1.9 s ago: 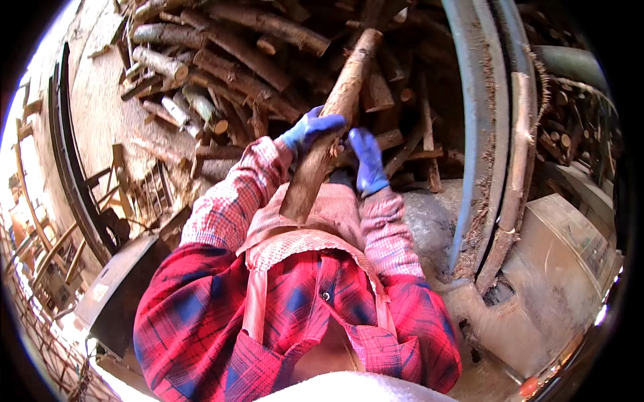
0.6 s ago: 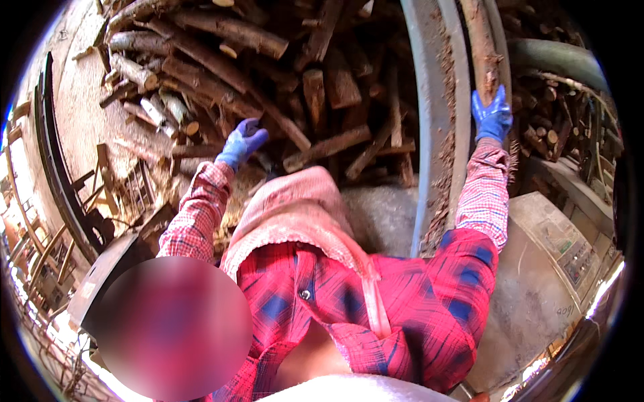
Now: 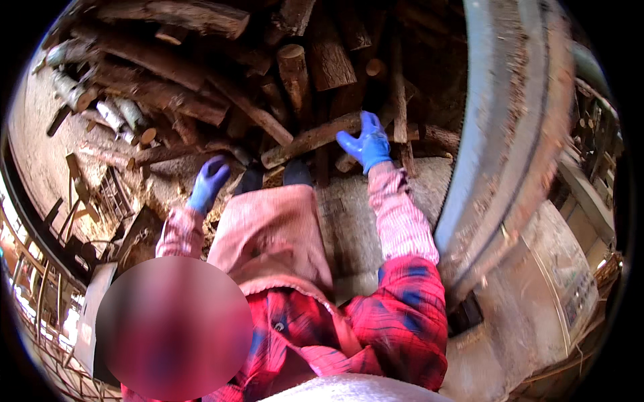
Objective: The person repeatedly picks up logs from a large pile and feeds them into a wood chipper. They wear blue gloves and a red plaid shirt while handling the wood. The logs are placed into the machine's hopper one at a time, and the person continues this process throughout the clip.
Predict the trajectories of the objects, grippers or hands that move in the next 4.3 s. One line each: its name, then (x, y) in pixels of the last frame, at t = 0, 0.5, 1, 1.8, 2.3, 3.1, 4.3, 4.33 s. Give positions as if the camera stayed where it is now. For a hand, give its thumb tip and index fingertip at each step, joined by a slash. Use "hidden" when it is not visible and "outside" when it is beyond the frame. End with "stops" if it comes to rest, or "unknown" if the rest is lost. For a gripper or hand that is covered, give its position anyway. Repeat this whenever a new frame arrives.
slender pale log: (399, 90) (361, 106) (535, 251) (453, 233) hidden (541, 157) stops
left hand: (225, 169)/(222, 160) (253, 171)/(252, 164) (494, 314)/(515, 252) (380, 214)/(399, 165) unknown
right hand: (352, 133)/(375, 115) (340, 149)/(336, 148) (479, 227)/(496, 227) (475, 260)/(518, 252) (599, 214)/(608, 180) (491, 142)/(529, 131) (275, 161)/(290, 144) (274, 157)/(292, 139)

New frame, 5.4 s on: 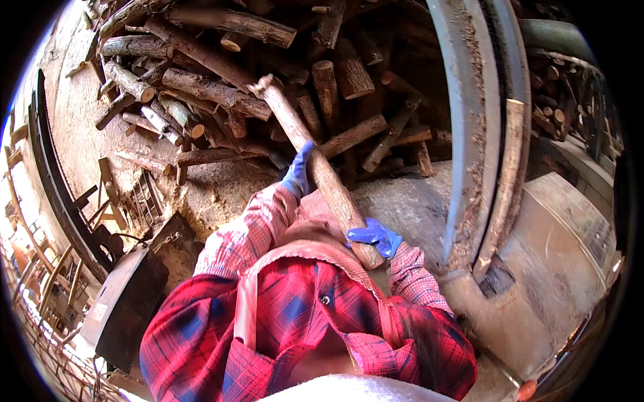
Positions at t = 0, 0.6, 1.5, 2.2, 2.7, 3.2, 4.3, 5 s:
long thin log with a knobby end: (317, 166) (478, 38) (511, 78) (511, 78) (511, 78) (511, 78) hidden hidden
smooth reddish-brown log: (201, 52) (201, 52) (201, 52) (206, 71) (410, 131) (563, 243) (519, 15) (280, 76)
left hand: (310, 144)/(323, 153) (519, 84)/(503, 44) (251, 95)/(250, 101) (203, 65)/(209, 63) (335, 179)/(347, 150) (460, 217)/(463, 197) (277, 145)/(275, 145) (233, 136)/(234, 147)
right hand: (350, 234)/(344, 231) (456, 108)/(463, 88) (478, 121)/(505, 114) (354, 181)/(361, 167) (382, 116)/(380, 98) (509, 203)/(507, 190) (499, 63)/(525, 60) (387, 168)/(396, 159)

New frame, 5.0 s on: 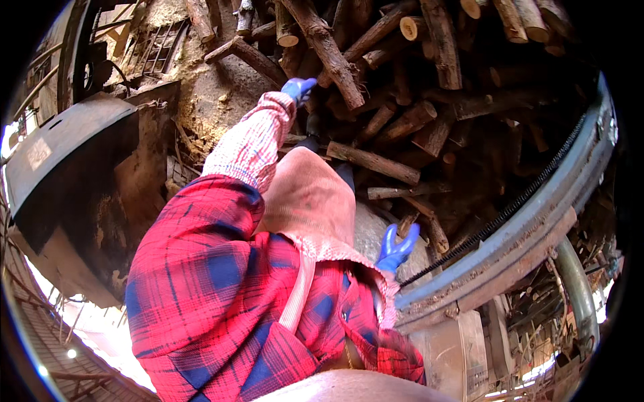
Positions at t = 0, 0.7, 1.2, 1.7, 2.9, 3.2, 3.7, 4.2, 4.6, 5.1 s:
knotty rough-barked log: (327, 50) (326, 93) (416, 175) (542, 240) (523, 265) stops
thick furrowed log: (441, 40) (441, 40) (441, 40) (441, 40) (441, 40) (436, 32) (363, 51) (522, 171) (509, 201) (554, 300)
left hand: (314, 81)/(306, 91) (328, 101)/(330, 93) (407, 96)/(443, 77) (538, 260)/(542, 237) (397, 74)/(386, 78) (437, 39)/(409, 34) (332, 48)/(340, 53) (413, 146)/(432, 100) (490, 155)/(491, 160) (571, 284)/(587, 266)
right hand: (409, 231)/(416, 227) (382, 214)/(383, 207) (408, 213)/(380, 183) (464, 238)/(495, 242) (482, 219)/(503, 212) (485, 223)/(504, 217) (466, 197)/(496, 191) (441, 148)/(494, 109) (452, 232)/(469, 189) (549, 290)/(560, 281)

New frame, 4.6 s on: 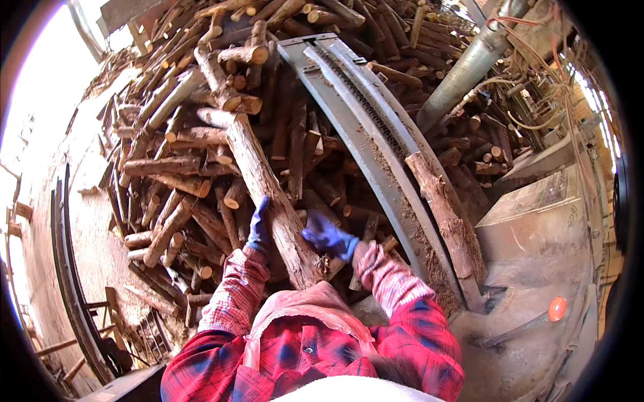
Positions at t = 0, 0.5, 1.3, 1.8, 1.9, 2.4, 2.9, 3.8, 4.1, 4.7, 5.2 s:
thick furrowed log: (272, 196) (395, 122) (402, 141) (402, 141) (402, 141) (402, 141) (402, 141) (402, 141) (402, 141) hidden hidden
thick log with a branch stub: (216, 78) (216, 78) (216, 78) (214, 76) (213, 78) (234, 106) (228, 174) (401, 119) (395, 132) (402, 136) (402, 136)
left hand: (264, 198)/(279, 195) (355, 115)/(348, 98) (256, 232)/(247, 236) (220, 100)/(200, 113) (222, 98)/(203, 110) (226, 145)/(237, 143) (269, 225)/(250, 217) (394, 117)/(379, 98) (336, 168)/(321, 156) (219, 170)/(224, 175) (219, 138)/(224, 141)
right hand: (302, 235)/(300, 213) (392, 130)/(396, 115) (356, 144)/(366, 121) (346, 147)/(350, 124) (346, 148)/(350, 125) (348, 145)/(353, 123) (250, 203)/(247, 201) (394, 138)/(408, 115) (411, 167)/(420, 144) (354, 154)/(356, 129) (344, 152)/(345, 132)

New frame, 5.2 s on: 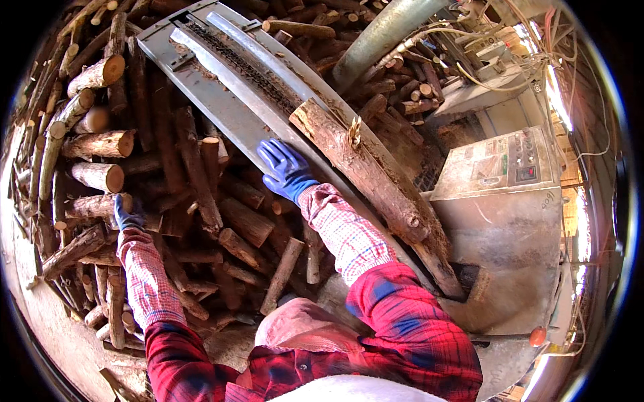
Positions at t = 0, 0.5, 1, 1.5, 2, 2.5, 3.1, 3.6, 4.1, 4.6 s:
orange-brown log: (101, 206) (181, 312) (256, 317) (245, 323) (274, 315) (339, 146) (359, 181) stops
grey log with a side peg: (199, 171) (199, 171) (199, 171) (199, 171) (199, 171) (199, 171) (199, 171) (207, 160) (202, 174) (221, 276)
left hand: (115, 195)/(122, 194) (196, 326)/(214, 320) (283, 353)/(290, 337) (239, 295)/(250, 281) (271, 305)/(272, 278) (245, 274)/(228, 257) (178, 267)/(177, 270) (222, 186)/(207, 183) (219, 184)/(200, 182) (222, 321)/(204, 292)
right hand: (265, 176)/(261, 148) (214, 217)/(224, 171) (250, 312)/(235, 290) (280, 346)/(271, 300) (286, 323)/(286, 285) (364, 184)/(379, 157) (265, 174)/(261, 146) (277, 170)/(271, 145) (268, 172)/(260, 148) (238, 197)/(242, 168)

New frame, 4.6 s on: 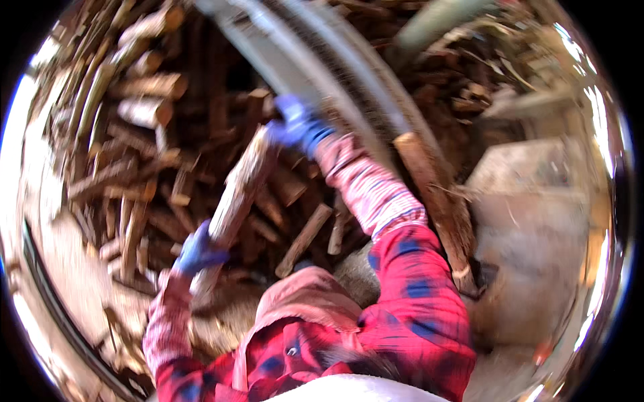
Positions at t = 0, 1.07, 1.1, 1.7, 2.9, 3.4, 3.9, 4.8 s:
grey log with a side peg: (236, 201) (390, 96) (377, 99) (435, 225) (435, 225) (435, 225) hidden hidden
smooth whitish log: (146, 111) (146, 111) (146, 111) (146, 111) (198, 246) (247, 203) (379, 84) (369, 103)
left hand: (229, 255)/(217, 225) (274, 194)/(275, 161) (265, 197)/(264, 165) (182, 149)/(182, 154) (233, 293)/(249, 263) (231, 189)/(250, 176) (312, 142)/(290, 119) (189, 140)/(159, 145)
right hand: (267, 130)/(274, 107) (388, 130)/(404, 97) (384, 138)/(399, 106) (282, 106)/(283, 77) (227, 222)/(207, 242) (286, 252)/(288, 209) (387, 126)/(406, 92) (298, 111)/(291, 86)

